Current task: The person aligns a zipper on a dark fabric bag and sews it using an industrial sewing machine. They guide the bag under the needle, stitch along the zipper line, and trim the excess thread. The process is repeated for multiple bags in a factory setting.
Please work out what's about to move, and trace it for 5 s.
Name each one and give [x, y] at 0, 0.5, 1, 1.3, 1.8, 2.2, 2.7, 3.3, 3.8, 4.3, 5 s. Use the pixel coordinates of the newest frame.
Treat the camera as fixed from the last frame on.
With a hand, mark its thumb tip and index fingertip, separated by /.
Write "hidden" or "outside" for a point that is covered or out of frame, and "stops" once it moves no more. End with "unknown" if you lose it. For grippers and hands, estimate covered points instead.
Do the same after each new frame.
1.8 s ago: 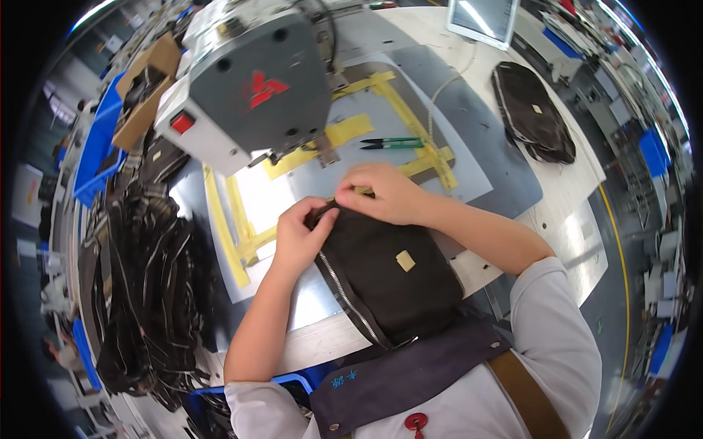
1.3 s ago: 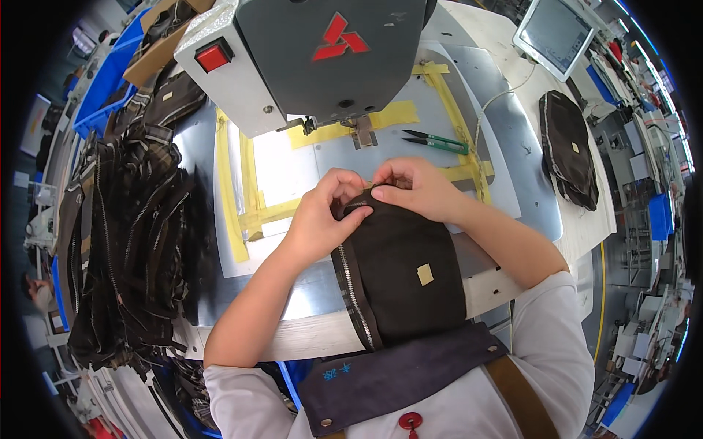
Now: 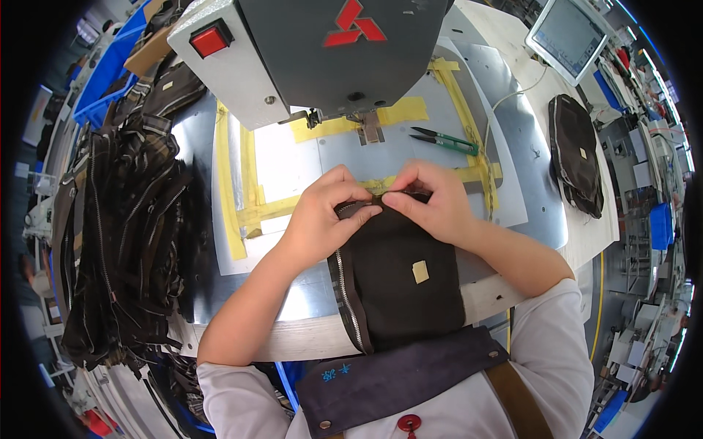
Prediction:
dark zippered fabric bag: [395, 274] [393, 282] [392, 257] [387, 260] [388, 253] [386, 240] [391, 219] [380, 200] [381, 209] [391, 248] [394, 285]
left hand: [373, 212]/[365, 202] [377, 227]/[358, 217] outside unknown
right hand: [387, 203]/[394, 197] [381, 200]/[384, 207] [389, 181]/[392, 190] [386, 184]/[388, 193] [392, 179]/[394, 186] [398, 170]/[400, 178] [400, 154]/[398, 160] [400, 138]/[396, 142] [399, 147]/[396, 152] [395, 180]/[397, 183] [428, 263]/[420, 248]

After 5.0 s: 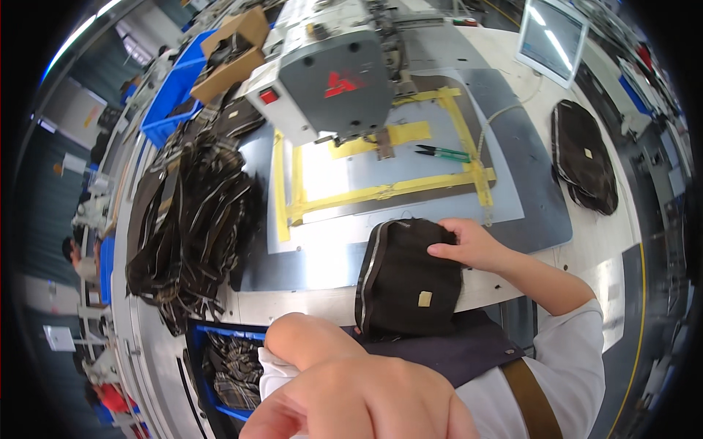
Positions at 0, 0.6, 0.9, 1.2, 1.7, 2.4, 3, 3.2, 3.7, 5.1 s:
dark zippered fabric bag: [409, 278] [415, 286] [419, 279] [419, 278] [470, 246] [581, 156] stops
dark zippered fabric bag: [163, 214] [163, 214] [163, 214] [163, 214] [163, 214] [163, 214] [176, 200] [167, 181] [371, 235] [419, 265]
green thread snips: [444, 153] [444, 153] [444, 153] [444, 153] [444, 153] [443, 154] [491, 151] stops
left hand: outside outside outside outside outside [368, 341]/[364, 318] [153, 204]/[145, 201] [142, 191]/[136, 187] [390, 253]/[389, 236] [394, 194]/[389, 188]
right hand: [429, 251]/[427, 242] [446, 263]/[443, 253] [449, 261]/[447, 253] [450, 258]/[445, 251] [534, 209]/[521, 194] [457, 167]/[453, 149] [500, 161]/[496, 148] [477, 183]/[471, 168] [407, 203]/[398, 200] [402, 207]/[408, 215]

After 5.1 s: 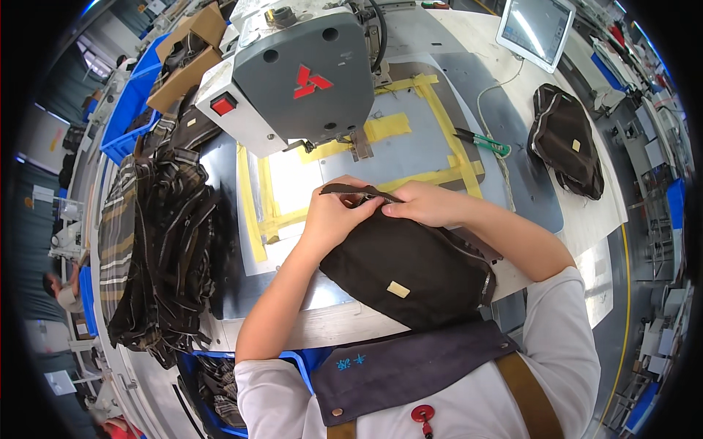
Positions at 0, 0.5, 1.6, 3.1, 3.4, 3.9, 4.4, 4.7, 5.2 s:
dark zippered fabric bag: [406, 267] [380, 253] [372, 262] [376, 258] [373, 260] stops
left hand: [376, 198]/[369, 191] [350, 186]/[342, 178] [355, 195]/[356, 187] [363, 199]/[364, 194] [354, 203]/[357, 195] [358, 201]/[358, 193] [358, 198]/[357, 189] [361, 198]/[360, 190] [365, 201]/[361, 197]
right hand: [386, 211]/[391, 218] [383, 176]/[377, 172] [370, 185]/[368, 185] [375, 183]/[376, 187] [366, 193]/[372, 192] [373, 191]/[373, 191] [375, 194]/[373, 188] [374, 185]/[373, 183] [377, 192]/[380, 194]

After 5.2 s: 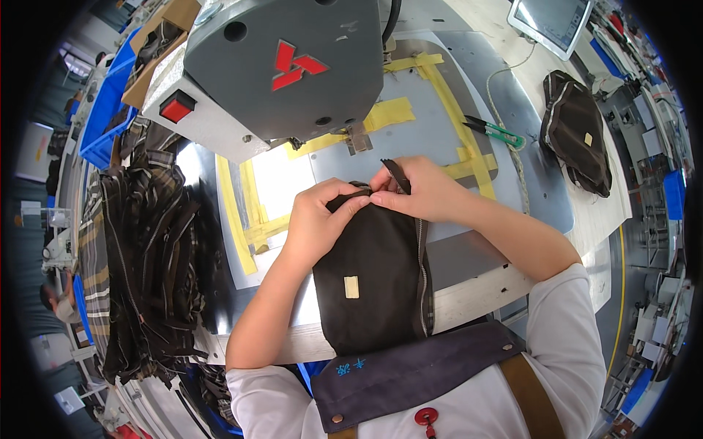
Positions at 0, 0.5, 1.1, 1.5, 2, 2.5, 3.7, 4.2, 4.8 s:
dark zippered fabric bag: [373, 277] [369, 274] [374, 277] [375, 276] [375, 277] [374, 275] [374, 272] [375, 272] [383, 256]
left hand: [364, 201]/[358, 195] [354, 194]/[351, 188] [360, 201]/[356, 194] [360, 200]/[355, 196] [362, 198]/[355, 192] [361, 195]/[353, 190] [354, 190]/[349, 189] [354, 190]/[349, 186] [353, 174]/[344, 170]
right hand: [377, 190]/[381, 191] [381, 177]/[385, 174] [375, 193]/[374, 187] [366, 185]/[368, 185] [375, 193]/[375, 191] [373, 191]/[373, 189] [371, 195]/[377, 186] [373, 193]/[376, 184] [377, 165]/[379, 162]

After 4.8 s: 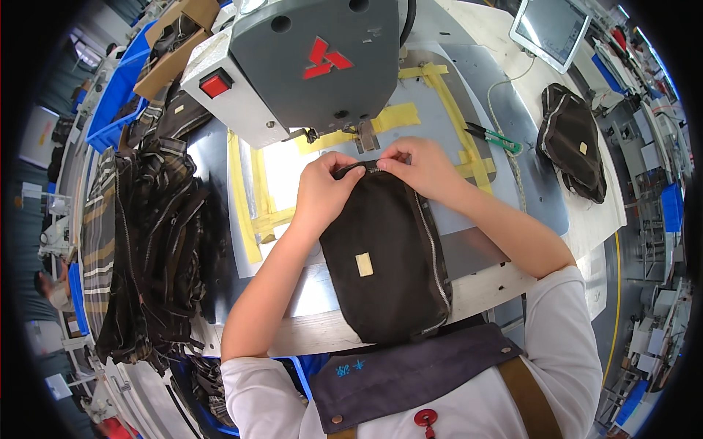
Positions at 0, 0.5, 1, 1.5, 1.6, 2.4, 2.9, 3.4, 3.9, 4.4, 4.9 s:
dark zippered fabric bag: [386, 252] [389, 237] [388, 231] [382, 232] [381, 231] [374, 229] [372, 228] [373, 230] [372, 229] [372, 228] [371, 219]
left hand: [361, 173]/[352, 169] [357, 155]/[349, 153] [358, 147]/[349, 140] [352, 142]/[344, 139] [349, 145]/[340, 139] [361, 185]/[360, 155] [360, 185]/[359, 155] [360, 185]/[358, 153] [358, 185]/[356, 153] [356, 184]/[354, 153] [351, 173]/[348, 146]
right hand: [383, 165]/[385, 163] [381, 148]/[381, 141] [381, 153]/[373, 148] [381, 159]/[366, 150] [381, 159]/[366, 149] [383, 147]/[383, 141] [385, 149]/[377, 144] [388, 160]/[374, 147] [388, 163]/[375, 148] [388, 161]/[374, 146] [387, 153]/[376, 142]

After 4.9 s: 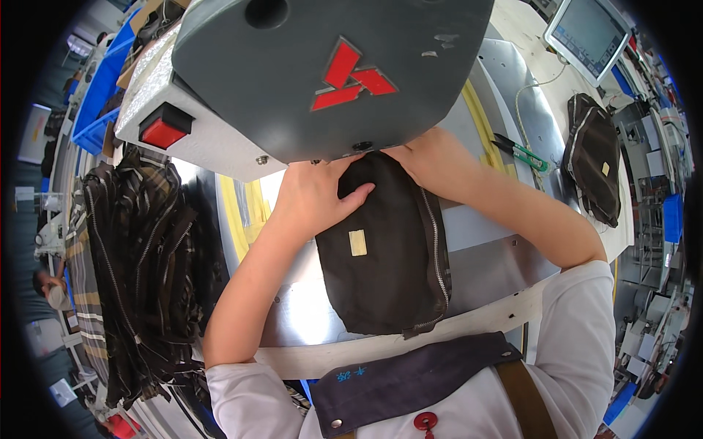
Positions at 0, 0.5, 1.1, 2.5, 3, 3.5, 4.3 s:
dark zippered fabric bag: [382, 240] [384, 244] [391, 252] [381, 250] [364, 250] [362, 309] [364, 315]
green thread snips: [521, 153] [521, 153] [521, 153] [521, 153] [521, 153] [505, 155] [397, 204]
left hand: [360, 187]/[358, 155] [363, 187]/[361, 154] [369, 202]/[365, 169] [358, 180]/[354, 156] [347, 166]/[330, 155] [378, 256]/[382, 234] [376, 257]/[383, 240]
right hand: [403, 163]/[391, 150] [403, 163]/[389, 149] [409, 175]/[391, 159] [388, 161]/[376, 148] [381, 169]/[377, 160] [494, 179]/[492, 165] [398, 210]/[407, 195]

